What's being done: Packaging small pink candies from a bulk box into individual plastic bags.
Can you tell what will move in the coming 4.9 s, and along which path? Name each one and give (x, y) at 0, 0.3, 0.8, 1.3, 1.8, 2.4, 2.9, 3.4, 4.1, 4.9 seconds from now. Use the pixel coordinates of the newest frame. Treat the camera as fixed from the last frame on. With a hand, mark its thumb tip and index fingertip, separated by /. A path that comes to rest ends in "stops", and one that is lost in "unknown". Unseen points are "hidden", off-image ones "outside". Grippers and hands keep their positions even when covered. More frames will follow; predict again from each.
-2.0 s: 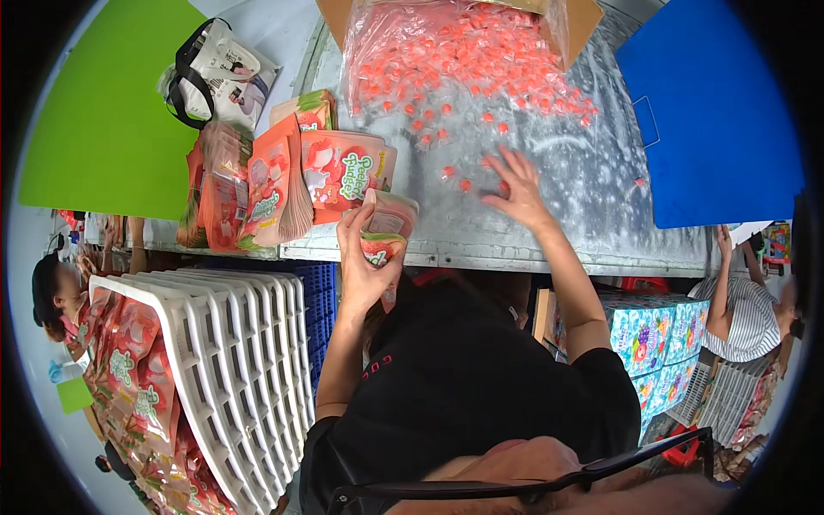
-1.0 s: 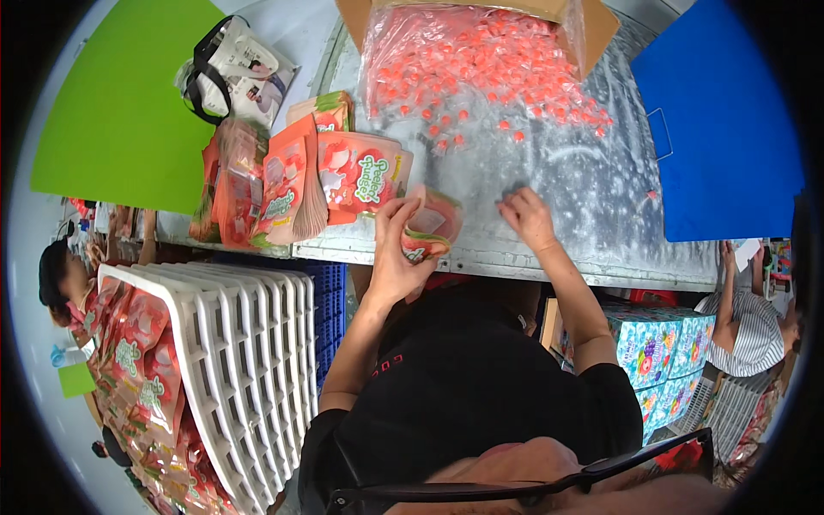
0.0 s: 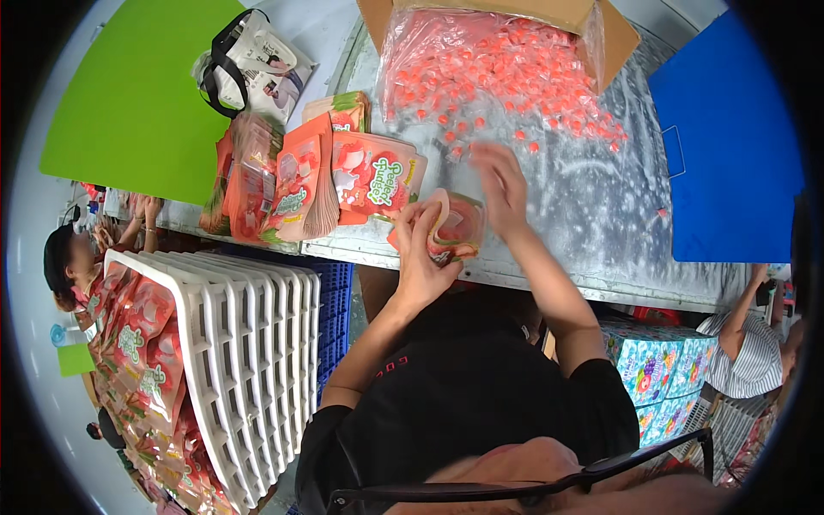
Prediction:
pink Peeled Fudge pouch: (449, 228) (435, 235) (426, 238) (424, 238) (431, 238) (440, 232) (485, 215) (496, 207) (480, 203) (472, 206)
handful of wrapped pink candies: (460, 136) (470, 138) (496, 196) (497, 199) (494, 206) (482, 211) (528, 191) (513, 204) hidden hidden
left hand: (456, 254)/(438, 204) (441, 257)/(420, 208) (434, 258)/(412, 210) (431, 258)/(409, 210) (436, 260)/(417, 210) (445, 254)/(430, 204) (483, 245)/(477, 190) (499, 235)/(480, 180) (472, 245)/(457, 176) (476, 224)/(483, 201)
right hand: (472, 175)/(471, 163) (449, 152)/(454, 129) (523, 163)/(526, 147) (505, 210)/(513, 182) (480, 213)/(489, 174) (472, 214)/(473, 204) (524, 177)/(523, 165) (529, 188)/(523, 170) (511, 240)/(505, 235) (500, 231)/(503, 229)

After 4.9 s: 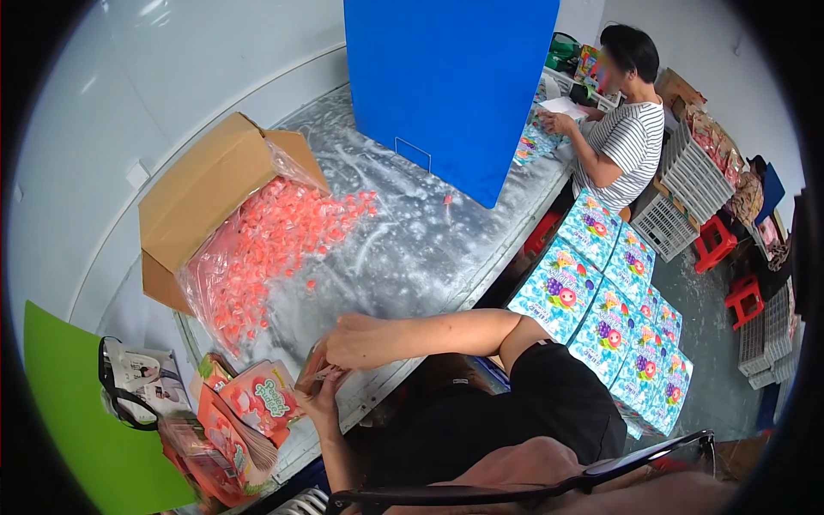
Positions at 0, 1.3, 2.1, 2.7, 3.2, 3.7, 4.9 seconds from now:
pink Peeled Fudge pouch: (315, 367) (327, 379) (335, 378) (329, 379) (344, 381) (335, 391) outside
left hand: (334, 372)/(322, 355) (285, 388)/(288, 375) (305, 379)/(301, 369) (288, 384)/(298, 376) (306, 376)/(318, 384) (282, 391)/(303, 378) unknown
right hand: (342, 364)/(343, 360) (322, 353)/(318, 346) (319, 354)/(316, 355) (313, 345)/(311, 350) (327, 348)/(325, 349) (316, 347)/(310, 348) (358, 419)/(342, 417)

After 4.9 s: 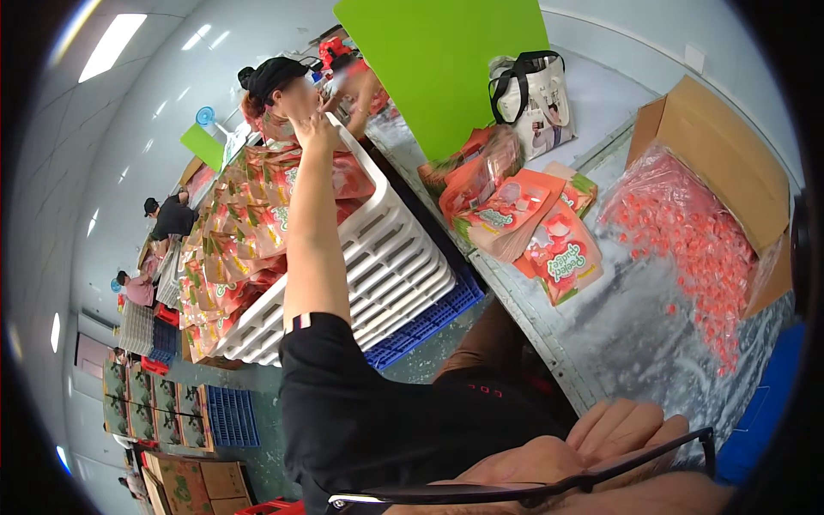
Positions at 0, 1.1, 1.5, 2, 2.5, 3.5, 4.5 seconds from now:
pink Peeled Fudge pouch: (561, 254) (561, 254) (563, 251) (558, 251) (558, 249) (580, 296) (553, 344)
left hand: (333, 128)/(321, 110) (579, 283)/(581, 276) (557, 299)/(560, 293) (575, 294)/(574, 273) (572, 280)/(569, 275) (593, 328)/(594, 321) (546, 353)/(566, 332)

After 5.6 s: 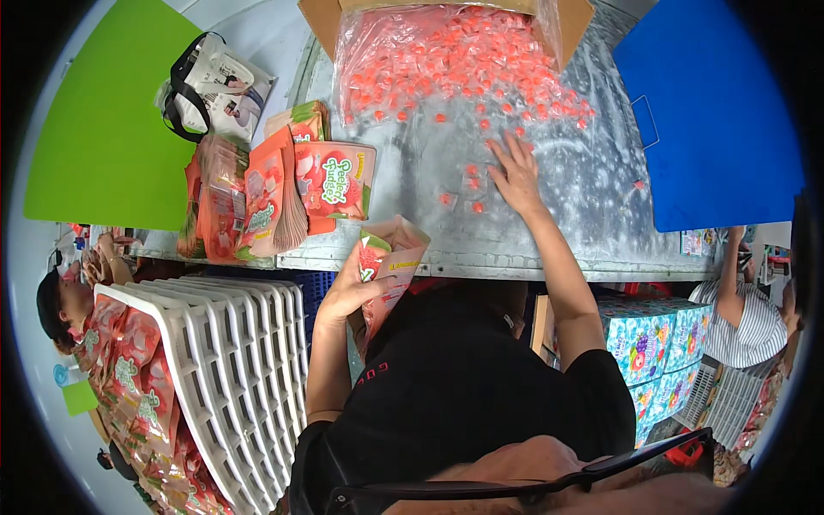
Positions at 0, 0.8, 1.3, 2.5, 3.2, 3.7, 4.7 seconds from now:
pink Peeled Fudge pouch: (388, 267) (389, 269) (389, 270) (396, 243) (417, 222) (416, 216) (391, 235)
handful of wrapped pink candies: (469, 187) (469, 187) (469, 187) (464, 195) (454, 201) hidden hidden
handful of wrapped pink candies: hidden hidden hidden hidden hidden (506, 119) (484, 186)
left hand: (391, 282)/(384, 245) (387, 289)/(384, 240) (386, 288)/(382, 240) (405, 256)/(398, 203) (433, 244)/(419, 188) (427, 236)/(398, 185) (408, 256)/(375, 207)
right hand: (491, 169)/(492, 144) (508, 194)/(512, 170) (540, 195)/(539, 183) (450, 203)/(447, 184) (463, 164)/(454, 167) (474, 122)/(489, 98) (492, 168)/(494, 152)

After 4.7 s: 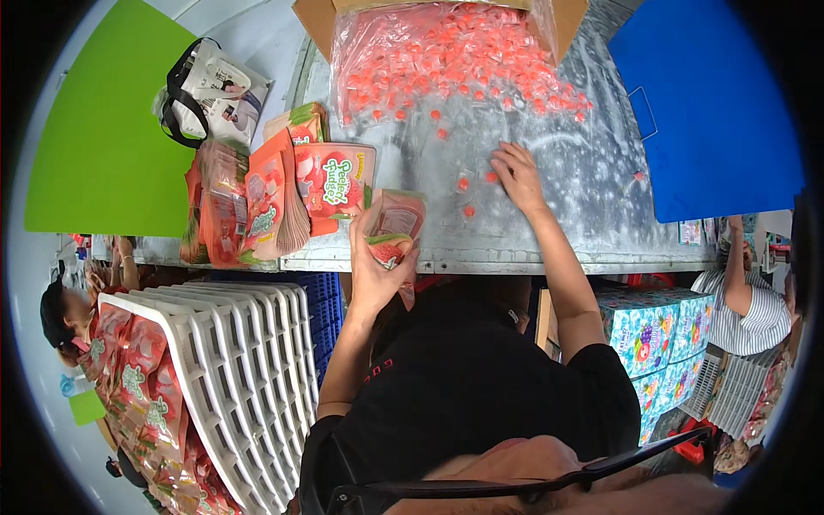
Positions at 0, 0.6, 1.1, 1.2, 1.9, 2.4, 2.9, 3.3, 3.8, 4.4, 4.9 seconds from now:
pink Peeled Fudge pouch: (394, 234) (386, 241) (396, 239) (396, 240) (399, 237) (398, 239) (413, 236) (427, 223) (439, 224) (418, 227) (406, 238)
handful of wrapped pink candies: (484, 183) (474, 174) (484, 188) (486, 191) (480, 208) (488, 199) (476, 205) (496, 185) (449, 210) hidden hidden
handful of wrapped pink candies: hidden hidden hidden hidden hidden hidden hidden hidden hidden (547, 101) (489, 149)
left hand: (411, 254)/(377, 207) (402, 260)/(366, 216) (411, 257)/(382, 212) (411, 258)/(383, 212) (411, 255)/(382, 208) (410, 257)/(381, 209) (423, 261)/(396, 207) (438, 251)/(412, 198) (456, 245)/(421, 191) (435, 248)/(396, 199) (423, 261)/(386, 212)
right hand: (492, 165)/(494, 149) (470, 158)/(464, 138) (506, 199)/(506, 171) (506, 199)/(506, 175) (464, 219)/(464, 201) (535, 175)/(508, 162) (461, 217)/(457, 195) (493, 148)/(492, 154) (467, 188)/(446, 192) (528, 98)/(539, 89) (533, 132)/(520, 120)

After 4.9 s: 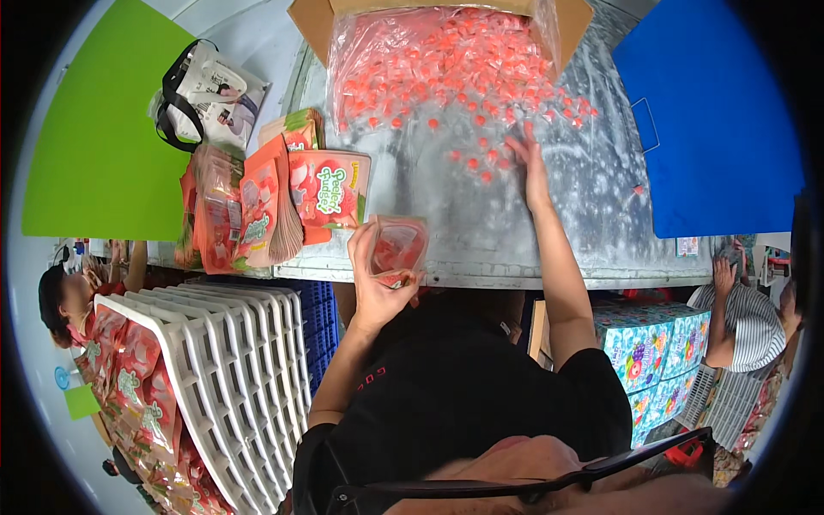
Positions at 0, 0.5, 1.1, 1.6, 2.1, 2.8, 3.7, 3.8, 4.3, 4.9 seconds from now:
pink Peeled Fudge pouch: (398, 251) (387, 254) (389, 252) (385, 254) (380, 256) (383, 256) (389, 249) (400, 242) (426, 219) (423, 213)
handful of wrapped pink candies: (487, 158) (470, 173) (470, 173) (470, 173) (470, 173) (470, 173) (463, 190) (470, 184) (454, 203) hidden
single wrapped pink candy: hidden (502, 158) (521, 188) (625, 193) (622, 185) stops
left hand: (415, 274)/(377, 225) (406, 275)/(362, 229) (408, 276)/(369, 229) (403, 276)/(367, 231) (402, 278)/(361, 233) (402, 278)/(362, 234) (407, 270)/(369, 224) (414, 263)/(378, 216) (442, 242)/(413, 190) (447, 258)/(367, 206)
right hand: (532, 143)/(520, 128) (501, 177)/(506, 150) (521, 187)/(517, 189) (622, 185)/(625, 190) (496, 161)/(494, 141) (503, 166)/(509, 138) (449, 196)/(448, 182) (459, 180)/(461, 171) (472, 166)/(459, 157) (460, 230)/(453, 220)

